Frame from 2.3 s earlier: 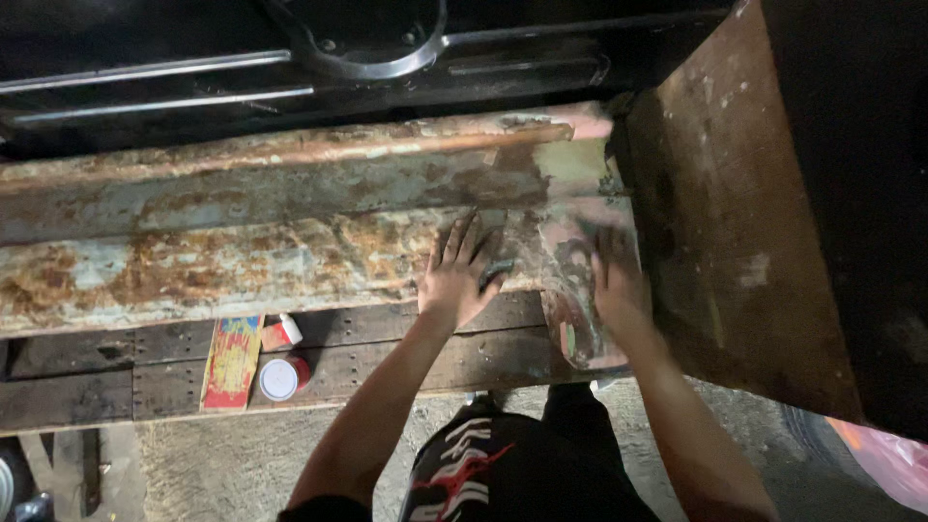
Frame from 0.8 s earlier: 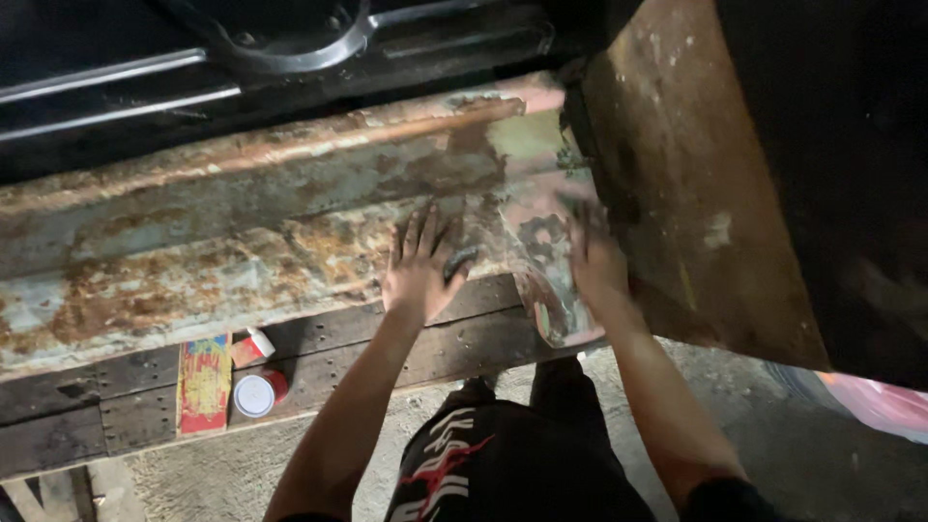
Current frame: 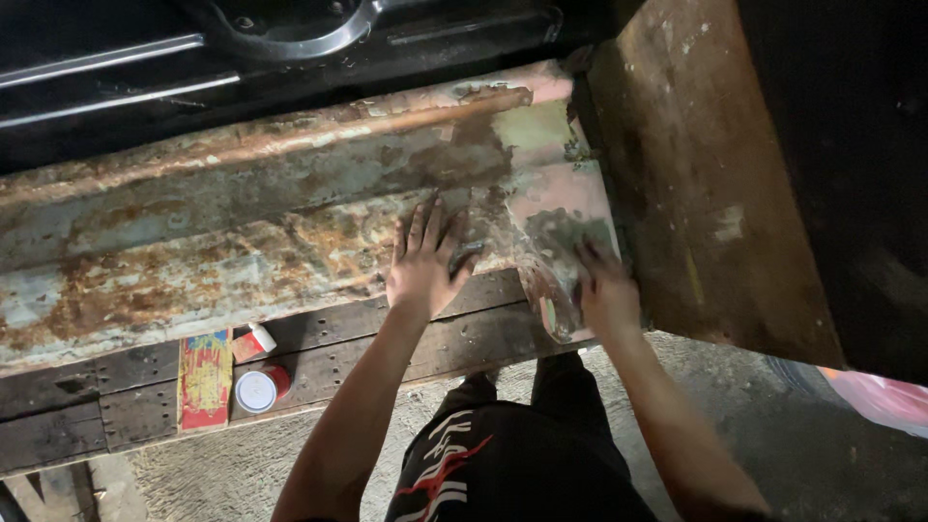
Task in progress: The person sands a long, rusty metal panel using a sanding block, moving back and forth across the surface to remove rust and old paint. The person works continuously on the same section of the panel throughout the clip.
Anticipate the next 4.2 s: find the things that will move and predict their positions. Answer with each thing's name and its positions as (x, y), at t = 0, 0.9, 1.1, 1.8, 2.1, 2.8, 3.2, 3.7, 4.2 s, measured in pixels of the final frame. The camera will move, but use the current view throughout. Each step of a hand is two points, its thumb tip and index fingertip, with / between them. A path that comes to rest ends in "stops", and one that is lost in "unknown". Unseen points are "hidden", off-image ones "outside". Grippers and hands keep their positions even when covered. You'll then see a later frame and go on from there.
grey-green sandpaper pad: (587, 246) (585, 210) (589, 259) (585, 223) (585, 278) (590, 268) (579, 284) (595, 250) (583, 210)
right hand: (583, 269)/(578, 239) (582, 225)/(584, 219) (589, 280)/(590, 255) (585, 247)/(586, 235) (588, 306)/(578, 273) (594, 301)/(592, 267) (579, 307)/(570, 282) (596, 279)/(592, 251) (578, 238)/(575, 225)

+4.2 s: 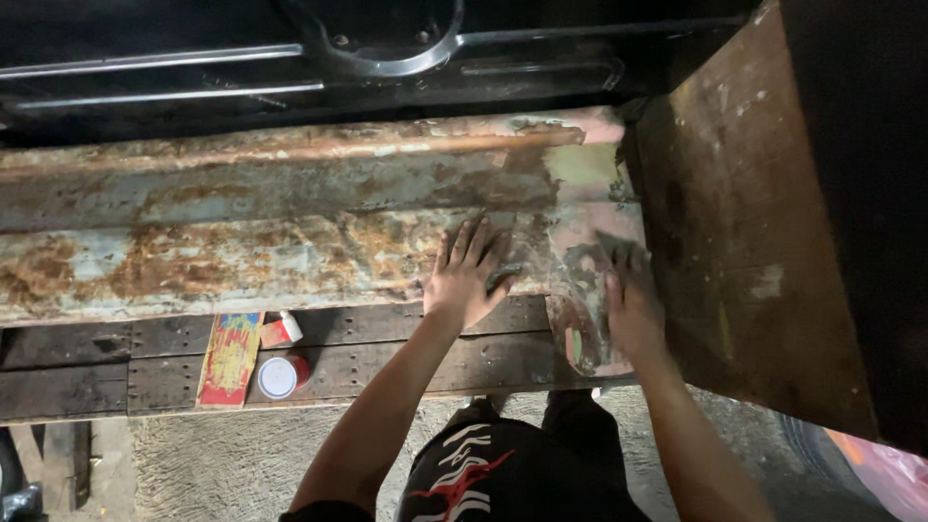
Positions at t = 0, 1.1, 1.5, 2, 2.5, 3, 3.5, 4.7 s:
grey-green sandpaper pad: (619, 252) (625, 254) (618, 271) (615, 308) (622, 313) (616, 317) (618, 303) (616, 318)
right hand: (611, 278)/(609, 265) (619, 276)/(618, 267) (614, 289)/(622, 269) (609, 332)/(612, 300) (613, 336)/(609, 304) (611, 341)/(608, 312) (619, 339)/(611, 293) (608, 343)/(608, 311)

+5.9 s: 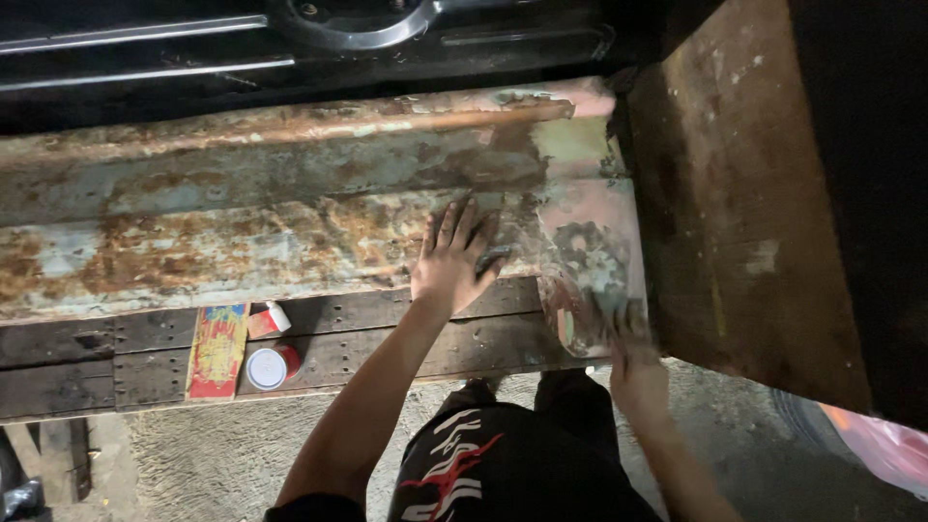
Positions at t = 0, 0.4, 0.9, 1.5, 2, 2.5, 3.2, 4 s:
grey-green sandpaper pad: (619, 316) (610, 278) (617, 252) (615, 264) (622, 235) (622, 228) (599, 251) (591, 317)
right hand: (613, 339)/(610, 318) (607, 306)/(605, 279) (609, 282)/(611, 257) (608, 286)/(605, 269) (615, 264)/(620, 245) (617, 251)/(626, 225) (598, 277)/(603, 259) (596, 349)/(589, 315)

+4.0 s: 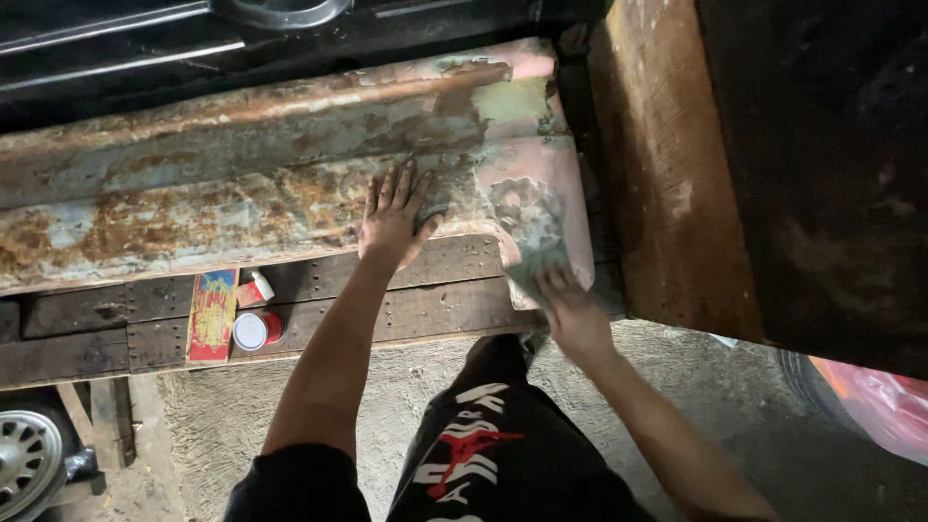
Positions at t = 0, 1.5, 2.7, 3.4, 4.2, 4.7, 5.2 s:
grey-green sandpaper pad: (541, 271) (531, 276) (546, 270) (549, 196) (527, 236) (519, 223) (536, 187)
right hand: (545, 302)/(538, 270) (535, 308)/(526, 275) (541, 292)/(531, 266) (543, 219)/(549, 194) (529, 266)/(529, 240) (526, 252)/(517, 223) (532, 210)/(537, 178)

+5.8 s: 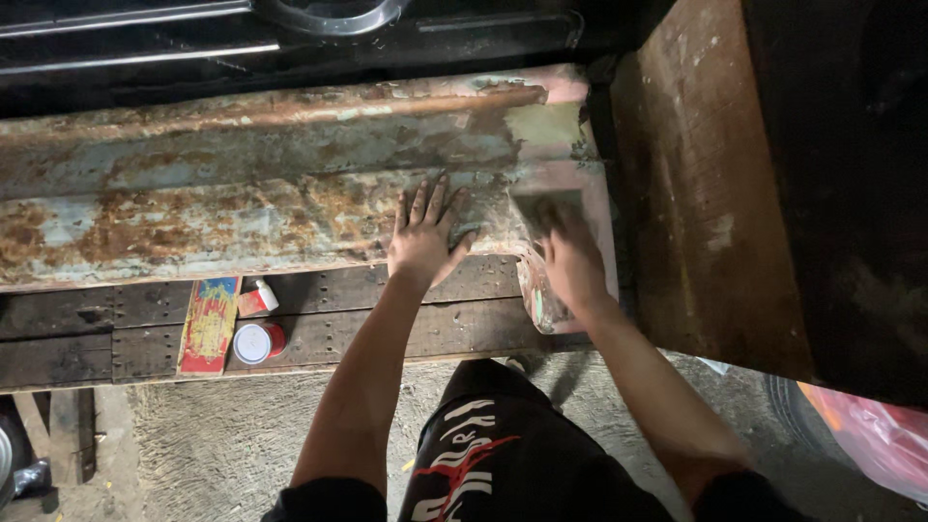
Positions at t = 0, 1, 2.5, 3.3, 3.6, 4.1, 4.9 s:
grey-green sandpaper pad: (547, 212) (550, 200) (590, 227) (587, 211) (582, 186) (570, 183) (464, 208)
left hand: (474, 233)/(461, 186) (476, 228)/(467, 181) (471, 232)/(462, 185) (473, 232)/(460, 186) (475, 230)/(460, 182) (390, 217)/(372, 174) (390, 214)/(371, 176)
right hand: (546, 242)/(542, 207) (554, 236)/(544, 200) (587, 256)/(591, 220) (584, 237)/(588, 244) (572, 220)/(574, 213) (555, 222)/(559, 217) (474, 237)/(462, 208)

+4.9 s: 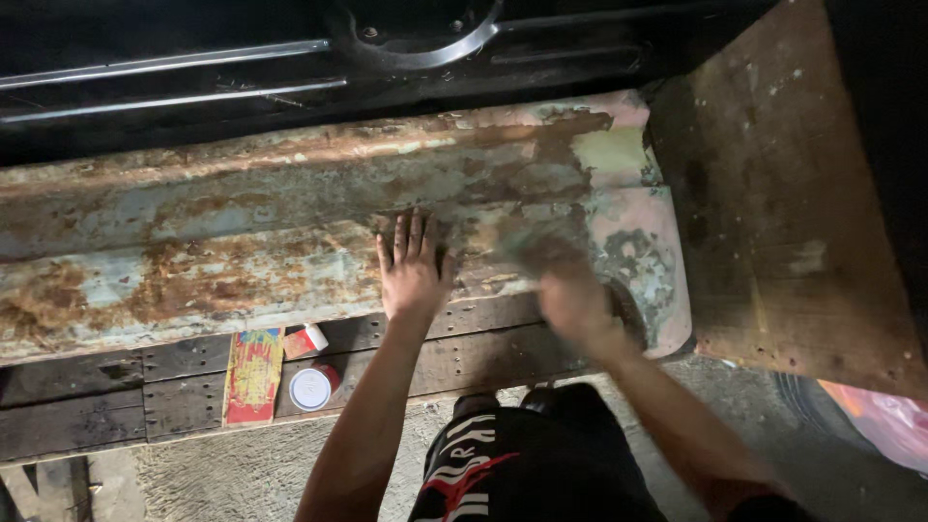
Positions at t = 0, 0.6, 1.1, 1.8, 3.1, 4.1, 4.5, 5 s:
grey-green sandpaper pad: (534, 246) (530, 241) (528, 236) (543, 205) (509, 222) (536, 207) (504, 250) (516, 239)
left hand: (451, 252)/(429, 214) (441, 251)/(429, 214) (431, 248)/(422, 212) (410, 262)/(393, 230) stops
right hand: (545, 276)/(531, 247) (546, 271)/(532, 234) (539, 271)/(529, 237) (527, 229)/(527, 211) (513, 254)/(508, 220) (538, 233)/(514, 205) (510, 272)/(494, 238) (521, 257)/(516, 228)

